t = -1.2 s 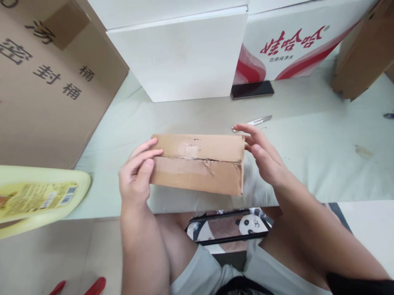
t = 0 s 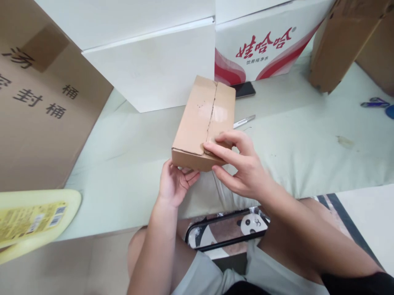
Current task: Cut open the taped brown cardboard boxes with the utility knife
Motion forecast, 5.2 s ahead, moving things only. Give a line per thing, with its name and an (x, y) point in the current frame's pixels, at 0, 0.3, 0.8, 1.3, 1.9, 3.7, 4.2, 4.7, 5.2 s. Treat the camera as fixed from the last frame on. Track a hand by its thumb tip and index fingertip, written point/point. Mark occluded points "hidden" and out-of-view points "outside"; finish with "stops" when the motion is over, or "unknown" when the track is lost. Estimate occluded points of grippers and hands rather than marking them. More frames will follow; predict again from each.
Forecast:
small brown cardboard box with clear tape: (204, 123) (202, 133) (194, 150) (207, 148) (201, 145) (202, 146) (201, 146) (201, 147) (192, 165)
left hand: (177, 155)/(188, 156) (187, 163)/(193, 160) (182, 183)/(180, 160) (215, 186)/(213, 173) (214, 184)/(213, 173) unknown
right hand: (216, 163)/(202, 148) (219, 167)/(209, 156) (220, 173)/(212, 176) (250, 142)/(237, 142) (232, 165)/(219, 163) (233, 167)/(222, 173) (233, 167)/(223, 173) (232, 167)/(222, 174) (225, 200)/(215, 196)

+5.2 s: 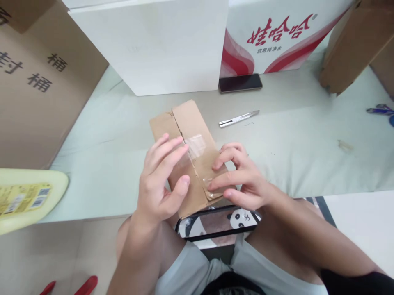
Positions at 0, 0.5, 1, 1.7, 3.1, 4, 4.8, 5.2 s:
small brown cardboard box with clear tape: (188, 156) (189, 157) (193, 156) (192, 157) (199, 158) (193, 157) stops
silver utility knife: (238, 119) (238, 119) (238, 119) (232, 126) hidden hidden hidden hidden
left hand: (185, 175)/(191, 147) (179, 167)/(191, 150) (179, 169)/(192, 150) (179, 169)/(192, 151) (190, 171)/(200, 149) (190, 171)/(201, 155) (190, 171)/(198, 159) (191, 172)/(198, 159)
right hand: (220, 195)/(209, 190) (220, 179)/(214, 182) (228, 144)/(225, 129) (230, 137)/(226, 128) unknown

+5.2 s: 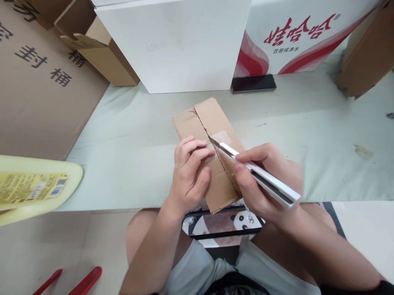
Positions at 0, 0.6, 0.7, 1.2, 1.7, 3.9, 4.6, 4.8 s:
silver utility knife: (257, 172) (257, 175) (257, 175) (260, 174) (261, 174) (266, 163) (266, 170) (267, 171)
right hand: (235, 164)/(237, 167) (235, 164)/(238, 168) (235, 165)/(237, 169) (235, 164)/(234, 165) (235, 163)/(236, 166) (246, 171)/(241, 151) (243, 174)/(233, 159) (241, 180)/(234, 161)

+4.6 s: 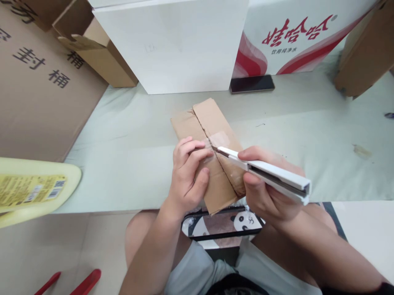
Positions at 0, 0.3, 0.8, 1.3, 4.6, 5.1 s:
small brown cardboard box with clear tape: (209, 154) (209, 154) (209, 154) (214, 156) (212, 189) (197, 157)
silver utility knife: (263, 171) (265, 172) (268, 176) (327, 140) (256, 116) (256, 116)
right hand: (241, 175)/(230, 160) (239, 181)/(232, 162) (238, 185)/(234, 161) (294, 152)/(312, 126) (284, 139)/(242, 162) (253, 155)/(231, 128)

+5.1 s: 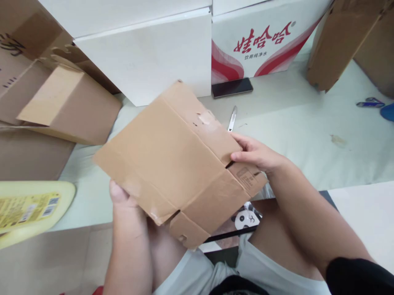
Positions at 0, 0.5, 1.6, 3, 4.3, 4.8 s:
small brown cardboard box with clear tape: (179, 164) (180, 140) outside hidden hidden hidden
small brown cardboard box with tabbed flaps: (71, 105) (71, 105) (71, 105) (73, 109) (163, 169) (170, 168)
right hand: (227, 157)/(210, 133) (231, 142)/(218, 140) outside (61, 130)/(39, 124) (188, 186)/(188, 176) (195, 199)/(175, 176)

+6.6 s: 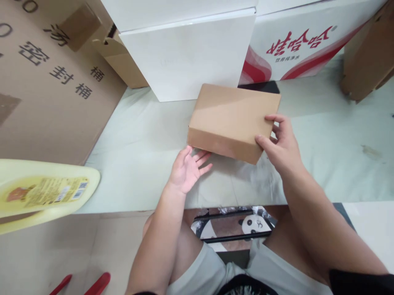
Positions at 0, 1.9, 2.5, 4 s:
silver utility knife: (256, 125) (256, 125) (256, 125) (278, 152)
small brown cardboard box with tabbed flaps: (234, 121) (217, 160) (225, 161) (233, 155)

